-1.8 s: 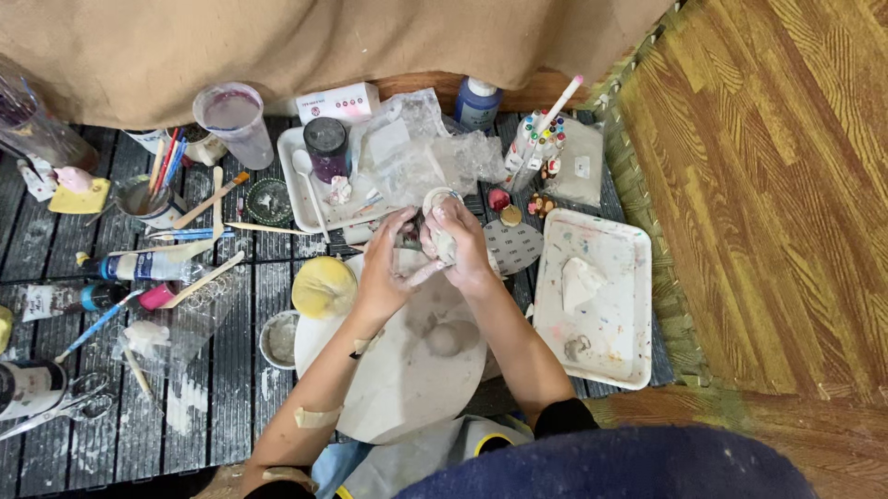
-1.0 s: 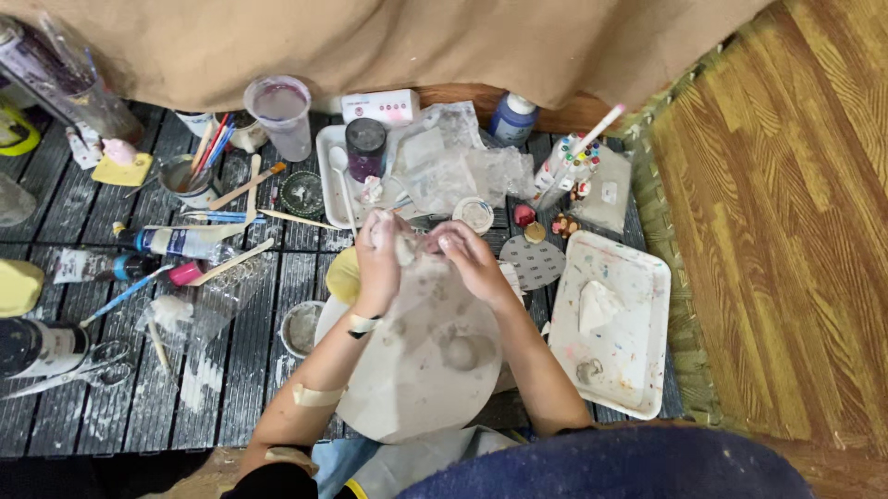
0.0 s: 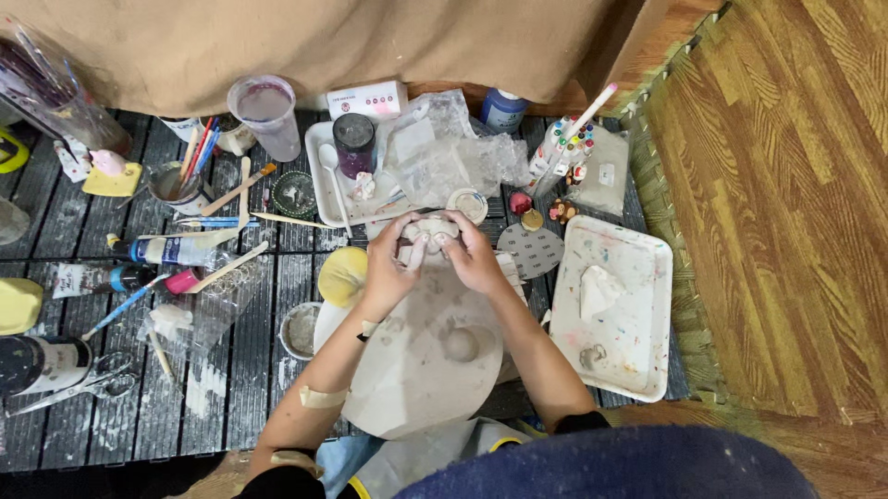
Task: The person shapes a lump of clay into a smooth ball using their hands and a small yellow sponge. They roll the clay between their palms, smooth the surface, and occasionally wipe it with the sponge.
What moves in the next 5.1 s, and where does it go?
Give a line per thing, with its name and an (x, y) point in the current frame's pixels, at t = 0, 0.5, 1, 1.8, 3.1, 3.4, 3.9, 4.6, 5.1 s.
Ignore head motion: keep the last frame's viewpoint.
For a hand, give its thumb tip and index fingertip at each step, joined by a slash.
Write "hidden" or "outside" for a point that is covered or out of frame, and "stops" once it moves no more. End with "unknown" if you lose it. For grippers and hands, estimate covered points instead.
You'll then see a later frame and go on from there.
rough lump of grey clay: (431, 233) (431, 223) (433, 232) (455, 225) (449, 225) (456, 226) (462, 234) (453, 239) (451, 237)
left hand: (425, 238)/(419, 214) (416, 235)/(409, 206) (428, 252)/(418, 223) (443, 273)/(438, 234) (438, 254)/(419, 228) (422, 249)/(414, 229) (410, 241)/(405, 227) (439, 264)/(437, 222) (437, 257)/(433, 219)
right hand: (444, 237)/(442, 214) (446, 229)/(440, 213) (446, 238)/(439, 219) (434, 233)/(441, 202) (444, 244)/(449, 202) (445, 232)/(449, 205) (468, 232)/(460, 214) (465, 235)/(452, 224) (457, 239)/(449, 220)

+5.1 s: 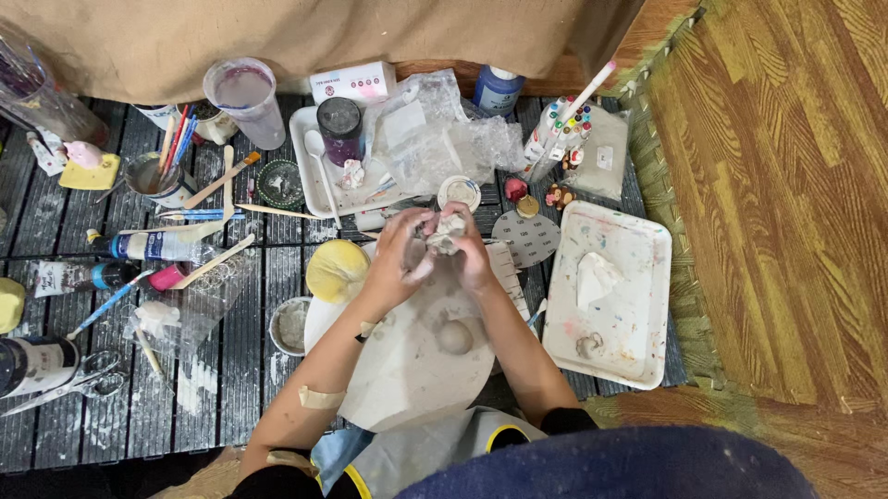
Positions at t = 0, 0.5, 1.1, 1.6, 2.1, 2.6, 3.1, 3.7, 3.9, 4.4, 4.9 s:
rough lump of grey clay: (447, 233) (447, 230) (451, 233) (421, 236) (384, 259) (422, 226) (424, 240) (467, 249) (466, 248) (434, 241) (425, 229)
left hand: (433, 254)/(428, 215) (434, 262)/(429, 216) (438, 264)/(427, 215) (404, 229)/(430, 214) (369, 224)/(382, 241) (424, 245)/(406, 201) (442, 258)/(411, 209) (431, 254)/(421, 221) (431, 253)/(420, 219) (440, 263)/(435, 224) (431, 255)/(412, 227)
right hand: (453, 235)/(445, 215) (449, 224)/(443, 220) (461, 223)/(450, 221) (441, 252)/(418, 209) (426, 248)/(415, 237) (436, 235)/(436, 208) (442, 228)/(431, 213) (480, 216)/(473, 234) (476, 225)/(470, 226) (455, 239)/(444, 212) (429, 249)/(434, 197)

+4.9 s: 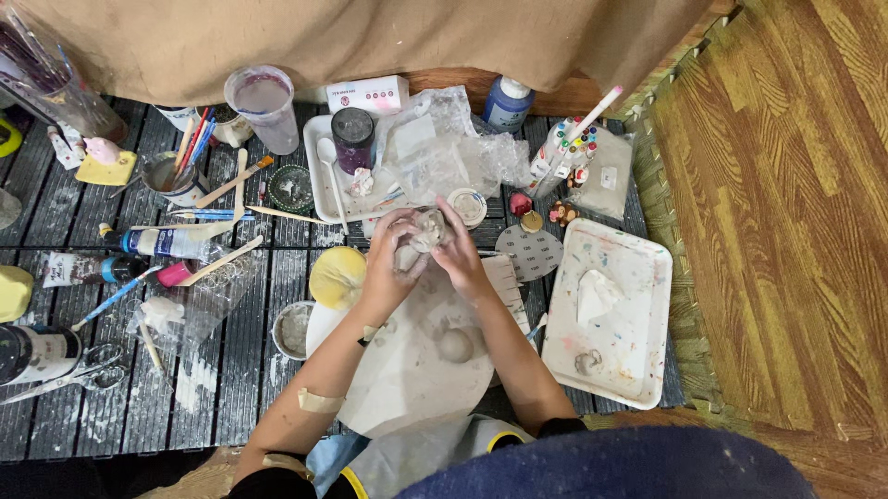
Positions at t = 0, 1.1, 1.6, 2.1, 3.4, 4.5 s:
rough lump of grey clay: (429, 231) (442, 235) (412, 223) (427, 226) (436, 253) (439, 238)
left hand: (433, 257)/(416, 229) (443, 266)/(418, 214) (424, 248)/(397, 202) (424, 255)/(412, 207) (430, 257)/(427, 232) (415, 248)/(418, 219)
right hand: (431, 252)/(438, 201) (446, 245)/(453, 208) (436, 237)/(438, 213) (433, 250)/(440, 212) (442, 276)/(431, 233) (446, 256)/(440, 214)

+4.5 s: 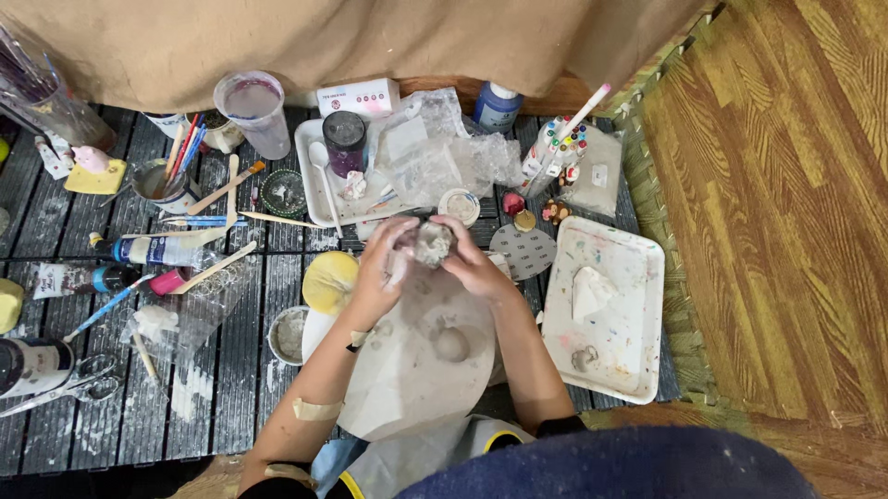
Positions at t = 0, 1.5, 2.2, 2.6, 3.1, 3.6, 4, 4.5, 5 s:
rough lump of grey clay: (433, 244) (473, 254) (450, 249) (452, 309) (451, 336) (470, 397) (484, 407) stops
smooth grey clay ball: (450, 344) (450, 344) (450, 344) (450, 344) (433, 384) (346, 395) (387, 395) (395, 375) (404, 381)
round white turntable: (398, 347) (398, 347) (398, 347) (398, 347) (378, 368) (412, 375) stops
left hand: (409, 255)/(411, 226) (407, 242)/(399, 214) (403, 241)/(396, 214) (405, 262)/(403, 235) (458, 417)/(429, 372) (388, 432)/(315, 395) (418, 439)/(376, 417) (418, 424)/(377, 380) (417, 437)/(396, 399)
right hand: (440, 262)/(433, 220) (480, 224)/(485, 228) (459, 248)/(459, 232) (442, 322)/(440, 300) (463, 318)/(458, 306) (478, 401)/(492, 383) (429, 410)/(383, 383) (411, 391)/(383, 366) (416, 395)/(395, 368)

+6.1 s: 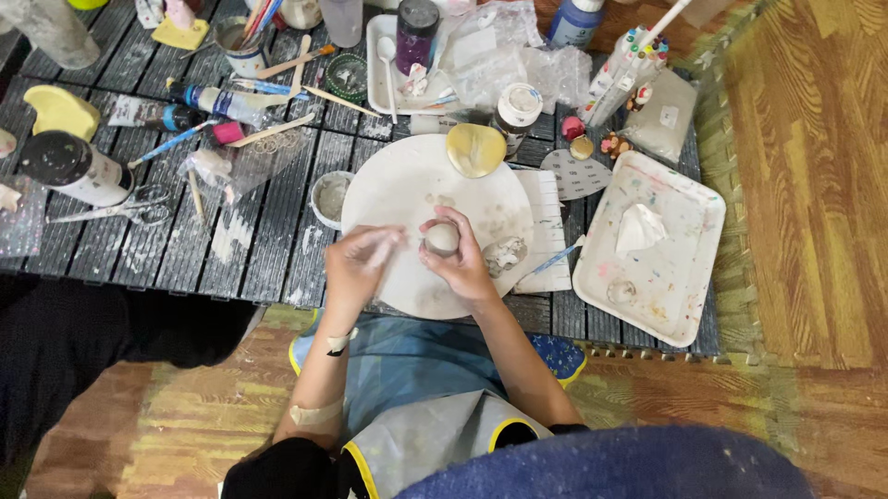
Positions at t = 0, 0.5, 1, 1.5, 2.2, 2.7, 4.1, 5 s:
rough lump of grey clay: (505, 255) (523, 255) (514, 259) (521, 250) (399, 203) hidden hidden hidden
smooth grey clay ball: (443, 237) (435, 242) (436, 237) (444, 237) (470, 219) (429, 181) (429, 192) (430, 190)
left hand: (401, 240)/(404, 233) (510, 244)/(507, 244) (507, 251)/(511, 233) (519, 256)/(520, 212) (415, 203)/(402, 156) (449, 215)/(430, 160) (441, 213)/(413, 173) (432, 214)/(413, 173)
right hand: (423, 258)/(436, 211) (428, 253)/(426, 222) (432, 267)/(437, 233) (442, 272)/(440, 239) (491, 220)/(476, 200) (446, 183)/(430, 164) (437, 183)/(417, 166) (416, 213)/(425, 166)

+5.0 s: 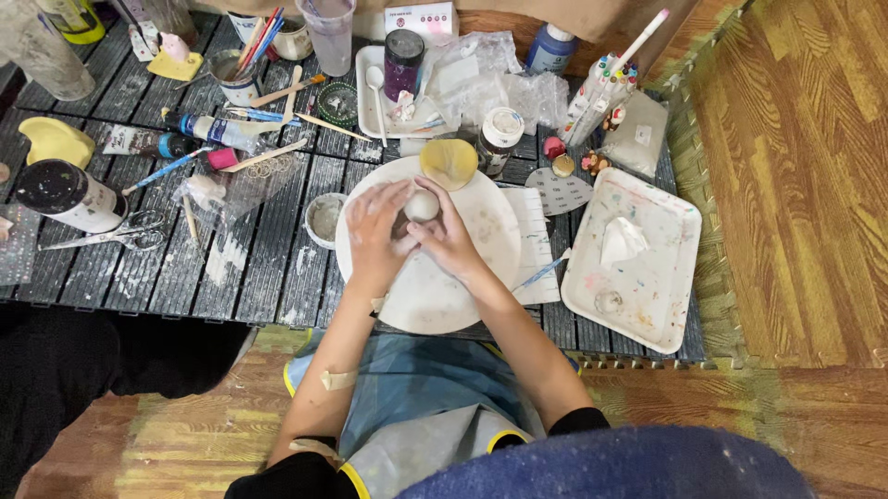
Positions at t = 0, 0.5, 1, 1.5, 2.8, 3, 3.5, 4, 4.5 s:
smooth grey clay ball: (422, 207) (418, 209) (430, 210) (440, 213) (427, 223) (429, 228) (421, 222) stops
left hand: (427, 228)/(410, 189) (421, 226)/(413, 189) (435, 234)/(413, 183) (429, 239)/(425, 197) (445, 248)/(418, 195) (446, 248)/(424, 198) (434, 241)/(418, 196) (423, 237)/(415, 192) (423, 241)/(415, 193)
right hand: (411, 228)/(419, 183) (429, 219)/(428, 181) (416, 229)/(429, 187) (421, 219)/(440, 180) (444, 205)/(421, 190) (449, 201)/(418, 189) (427, 221)/(419, 184) (407, 241)/(435, 185) (420, 228)/(427, 197)

